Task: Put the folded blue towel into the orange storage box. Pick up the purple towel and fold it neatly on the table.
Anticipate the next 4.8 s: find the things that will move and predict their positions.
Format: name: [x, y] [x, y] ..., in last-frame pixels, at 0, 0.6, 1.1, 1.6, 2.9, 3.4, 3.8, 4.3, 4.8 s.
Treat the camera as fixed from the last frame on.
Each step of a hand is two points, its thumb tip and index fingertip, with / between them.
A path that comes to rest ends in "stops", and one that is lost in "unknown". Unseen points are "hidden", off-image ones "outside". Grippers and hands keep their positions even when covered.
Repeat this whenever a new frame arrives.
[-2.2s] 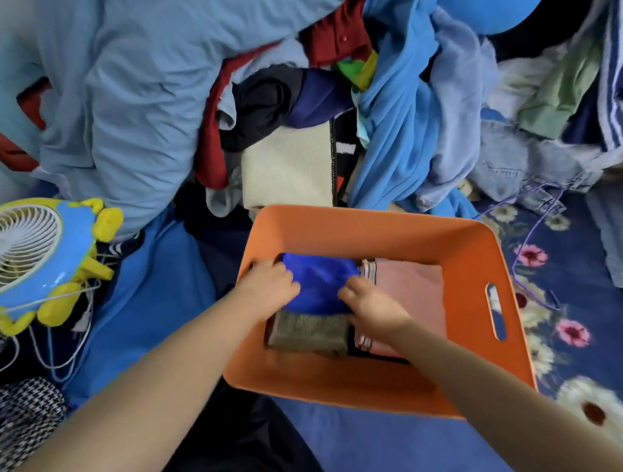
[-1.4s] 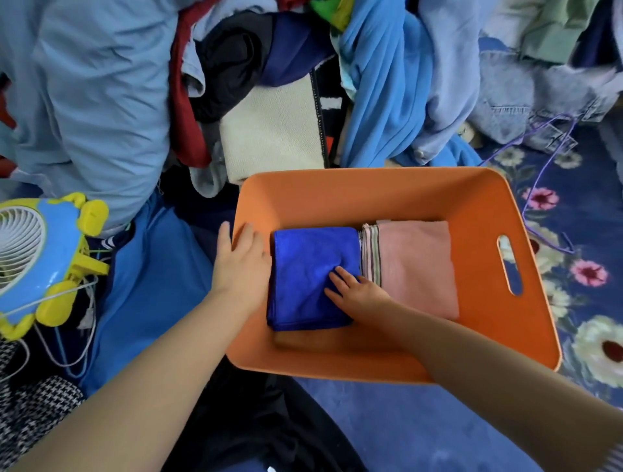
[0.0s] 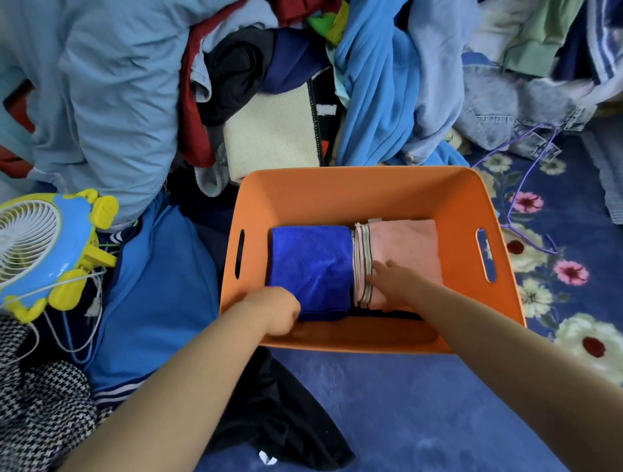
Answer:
blue towel: [311, 270] [313, 266] [313, 270] [328, 292] hidden hidden hidden hidden hidden
left hand: [288, 316]/[291, 320] [295, 299]/[305, 289] [333, 330]/[335, 314] [347, 338]/[342, 331] unknown
right hand: [386, 303]/[366, 274] [389, 299]/[374, 277] [413, 316]/[401, 313] [569, 348]/[528, 318] unknown

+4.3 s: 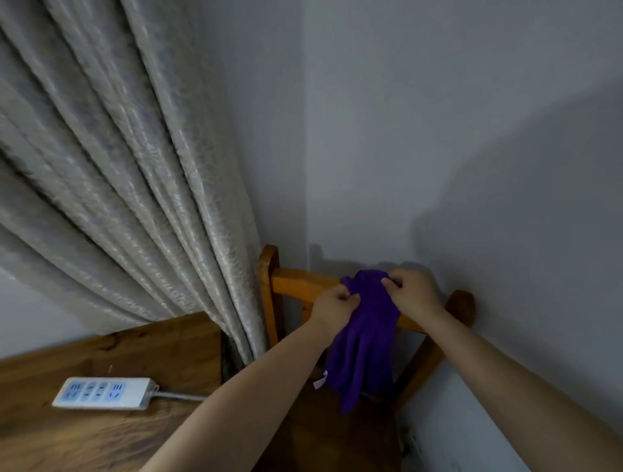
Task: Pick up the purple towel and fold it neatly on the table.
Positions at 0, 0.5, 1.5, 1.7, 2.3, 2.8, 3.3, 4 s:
purple towel: [364, 333] [260, 336] outside outside outside outside outside outside
left hand: [356, 297]/[357, 307] [127, 309]/[114, 336] unknown
right hand: [382, 276]/[385, 296] [274, 268]/[277, 279] outside outside outside outside outside outside

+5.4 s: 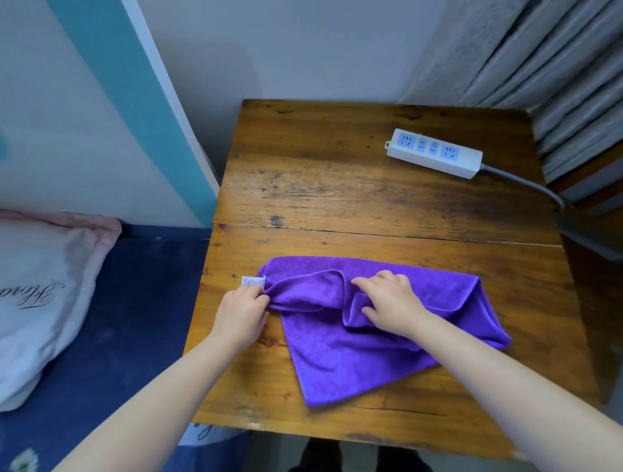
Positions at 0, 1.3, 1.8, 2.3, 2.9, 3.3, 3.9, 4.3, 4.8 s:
purple towel: [360, 326] [364, 318] [365, 319] [357, 317] outside [417, 68] [409, 83] [370, 240] [357, 281]
left hand: [254, 336]/[257, 320] [257, 301]/[254, 297] [253, 290]/[248, 287] [240, 262]/[238, 263] outside outside outside [220, 250]/[232, 264] [246, 238]/[252, 244]
right hand: [361, 302]/[351, 276] [424, 367]/[426, 364] [431, 371]/[428, 361] [449, 343]/[448, 324] outside outside outside [526, 288]/[521, 298] [469, 246]/[459, 250]

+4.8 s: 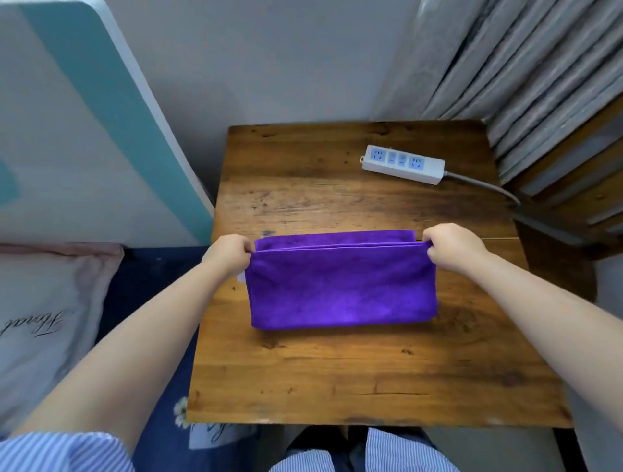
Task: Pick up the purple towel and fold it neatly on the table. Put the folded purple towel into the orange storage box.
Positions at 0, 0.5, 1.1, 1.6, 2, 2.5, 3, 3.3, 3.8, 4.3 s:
purple towel: [343, 282] [342, 272] [341, 270] [338, 274] [339, 274] [337, 273] [286, 268] [285, 273] [294, 277] [294, 278]
left hand: [244, 253]/[249, 257] [254, 234]/[259, 239] [267, 252]/[256, 240] [293, 307]/[275, 281] [339, 280]/[323, 254] [337, 279]/[323, 255] [225, 343]/[212, 337] [251, 326]/[232, 308] [266, 315]/[257, 306] [282, 358]/[278, 335]
right hand: [434, 244]/[426, 248] [413, 223]/[410, 226] [409, 242]/[407, 224] [391, 304]/[398, 283] [405, 298]/[426, 280] [398, 280]/[401, 276] [253, 286]/[262, 269] [309, 324]/[304, 296] [340, 307]/[330, 285] [341, 304]/[327, 285]

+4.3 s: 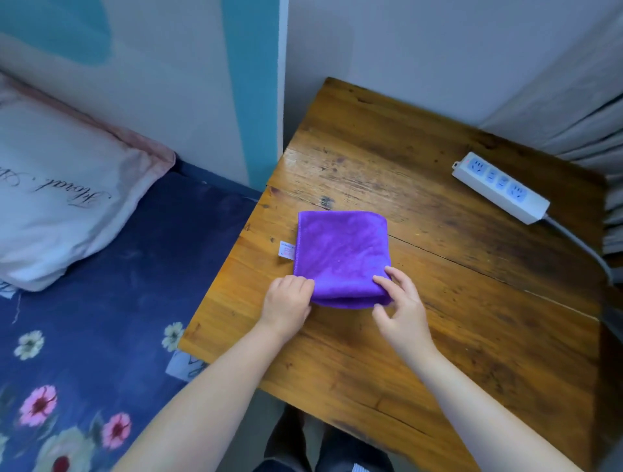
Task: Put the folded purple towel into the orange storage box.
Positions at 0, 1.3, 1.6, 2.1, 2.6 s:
purple towel: [342, 257] outside outside outside outside
left hand: [295, 333]/[301, 308] outside unknown
right hand: [382, 306]/[374, 280] outside outside outside outside

